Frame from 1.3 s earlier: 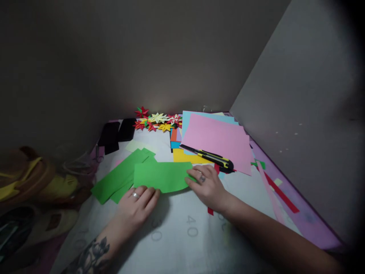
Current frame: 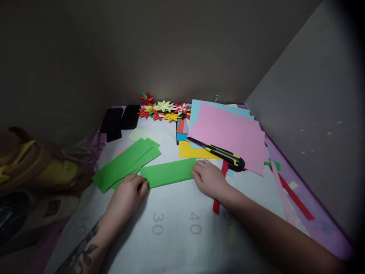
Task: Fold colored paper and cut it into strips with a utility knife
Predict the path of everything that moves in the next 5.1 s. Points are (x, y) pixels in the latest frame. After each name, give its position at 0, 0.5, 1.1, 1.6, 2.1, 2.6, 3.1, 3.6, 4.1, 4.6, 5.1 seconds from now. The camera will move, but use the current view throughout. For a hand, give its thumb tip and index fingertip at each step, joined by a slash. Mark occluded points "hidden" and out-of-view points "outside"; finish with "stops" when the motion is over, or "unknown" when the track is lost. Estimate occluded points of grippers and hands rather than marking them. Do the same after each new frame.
left hand: (145, 182)/(144, 190) (144, 183)/(143, 190) (143, 184)/(141, 190) (148, 189)/(165, 185) (133, 196)/(152, 187) (138, 196)/(149, 184) (152, 186)/(157, 183) (130, 172)/(136, 166) (170, 196)/(169, 174) (159, 198)/(148, 170) (123, 189)/(125, 174)
right hand: (194, 171)/(196, 177) (194, 171)/(196, 176) (200, 172)/(199, 172) (201, 174)/(194, 172) (188, 199)/(189, 181) (194, 183)/(185, 178) (194, 171)/(185, 171) (202, 157)/(196, 154) (171, 192)/(166, 170) (182, 183)/(181, 163) (220, 157)/(212, 146)

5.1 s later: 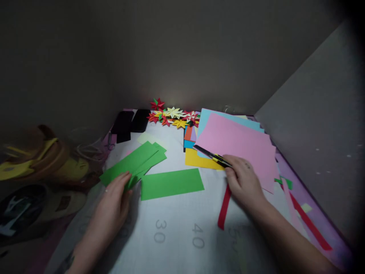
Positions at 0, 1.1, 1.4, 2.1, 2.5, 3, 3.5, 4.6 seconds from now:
green paper sheet: (172, 183) (177, 177) (168, 177) (164, 177) (164, 178) (163, 177) (164, 177) (170, 179)
black and yellow utility knife: (226, 162) (229, 161) (224, 168) (220, 182) (223, 187) (217, 191) (215, 197) (214, 190)
left hand: (130, 191)/(132, 176) (167, 178)/(169, 175) (163, 199)/(168, 181) (182, 205)/(184, 180) (183, 204)/(182, 179) (182, 204)/(181, 178) (181, 203)/(179, 174) (145, 190)/(172, 191)
right hand: (228, 168)/(220, 157) (231, 167)/(229, 154) (231, 174)/(224, 163) (226, 183)/(213, 177) (228, 189)/(215, 181) (224, 194)/(211, 184) (218, 199)/(207, 188) (218, 192)/(205, 184)

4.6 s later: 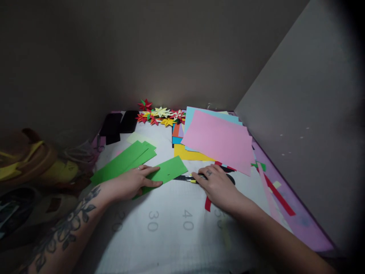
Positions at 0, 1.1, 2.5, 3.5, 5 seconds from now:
green paper sheet: (160, 173) (159, 175) (159, 171) (157, 183) (157, 186)
black and yellow utility knife: (201, 180) (190, 187) (173, 152) (166, 150) (166, 150)
left hand: (137, 186)/(163, 184) (145, 188)/(158, 183) (169, 183)/(166, 173) (172, 192)/(173, 188) (147, 160)/(147, 150)
right hand: (204, 181)/(193, 174) (194, 190)/(182, 182) (176, 156)/(171, 150) (214, 130)/(218, 113) unknown

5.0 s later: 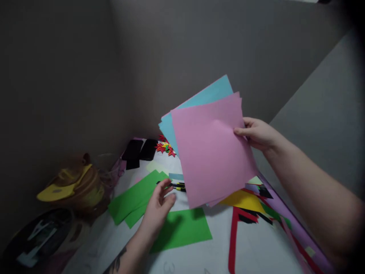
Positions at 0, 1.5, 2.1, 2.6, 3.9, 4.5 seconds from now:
stack of pink and blue paper sheets: hidden (183, 161) (194, 160) stops
light blue paper strip: (176, 177) (172, 194) (180, 204) (179, 197) (218, 199) (218, 194)
yellow paper sheet: (244, 201) (244, 201) (244, 201) (244, 201) (253, 184) (247, 181)
left hand: (176, 195)/(172, 183) (160, 187)/(158, 189) (169, 189)/(168, 191) (164, 190)/(166, 189) (210, 180)/(215, 177) (207, 177)/(214, 174)

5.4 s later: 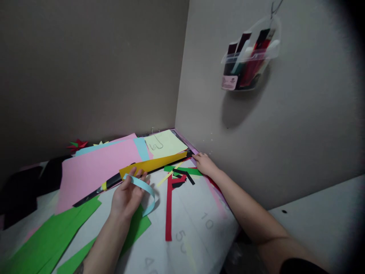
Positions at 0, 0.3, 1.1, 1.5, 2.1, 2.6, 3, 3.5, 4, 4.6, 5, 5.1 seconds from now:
light blue paper strip: (145, 186) (144, 186) (143, 186) (141, 187) (146, 193) (145, 194) (144, 193) (136, 191) (95, 202) (150, 210) (162, 231) (171, 228)
yellow paper sheet: (154, 164) (153, 164) (153, 163) (153, 166) (158, 168) (157, 168) (155, 168) (155, 167) (157, 177) stops
red paper strip: (214, 185) (214, 185) (214, 185) (214, 185) (214, 185) (214, 185) (214, 185) (214, 185) (195, 199) (163, 222) (149, 226) (150, 218)
pink paper strip: (217, 200) (217, 200) (217, 200) (217, 200) (217, 200) (217, 200) (217, 200) (217, 200) (220, 212) (180, 236) (164, 236) (164, 231)
bunch of colored paper scraps: (180, 175) (180, 175) (180, 175) (177, 179) (178, 184) (177, 182) (189, 166) (179, 192) stops
left hand: (131, 176)/(135, 169) (131, 175)/(135, 169) (130, 175)/(133, 168) (130, 175)/(134, 168) (131, 178)/(136, 171) (130, 179)/(135, 172) (131, 179)/(135, 171) (123, 177)/(128, 169) (81, 191)/(91, 171) (145, 200)/(153, 192) (144, 206)/(145, 196) (143, 203)/(142, 192)
right hand: (198, 161)/(191, 157) (197, 162)/(190, 159) (191, 155)/(183, 152) (189, 171)/(179, 164) (184, 187)/(180, 176) (180, 190)/(176, 180) (185, 166)/(182, 165) (187, 172)/(183, 165) (204, 185)/(207, 180) (156, 198)/(158, 200) (215, 194)/(216, 188) (221, 202)/(224, 195)

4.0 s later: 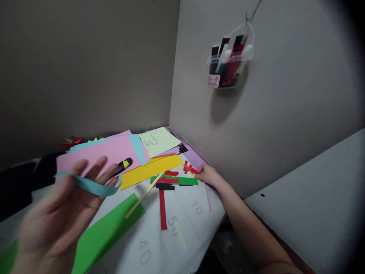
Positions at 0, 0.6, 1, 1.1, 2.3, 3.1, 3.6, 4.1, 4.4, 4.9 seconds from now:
light blue paper strip: (92, 186) (144, 196) (154, 213) (162, 210) hidden (169, 213) stops
red paper strip: (187, 188) (155, 206) (143, 212) (144, 205) (139, 191) stops
pink paper strip: (208, 198) (169, 216) (152, 217) (154, 213) hidden hidden (165, 214) stops
bunch of colored paper scraps: (170, 180) (170, 180) (170, 180) (170, 180) (170, 180) (177, 183) (174, 184) (176, 183) (179, 183) (165, 182)
small red and orange paper scraps: (189, 168) (189, 168) (189, 168) (189, 168) (198, 173) (189, 173) (192, 173) (195, 173) (202, 166) hidden
left hand: (78, 178)/(87, 161) (139, 190)/(147, 182) (139, 195)/(139, 186) (137, 193)/(137, 183) (194, 173)/(192, 172) (178, 182)/(180, 183) (179, 172)/(178, 173) (177, 187)/(181, 183) (181, 180)/(183, 179) (157, 175)/(154, 165)
right hand: (195, 177)/(198, 172) (150, 187)/(151, 189) (205, 184)/(206, 179) (211, 191)/(214, 185) (207, 174)/(206, 177) (192, 171)/(187, 169) (197, 175)/(195, 174) (197, 178)/(195, 175) (197, 170)/(197, 172) (207, 179)/(206, 174)

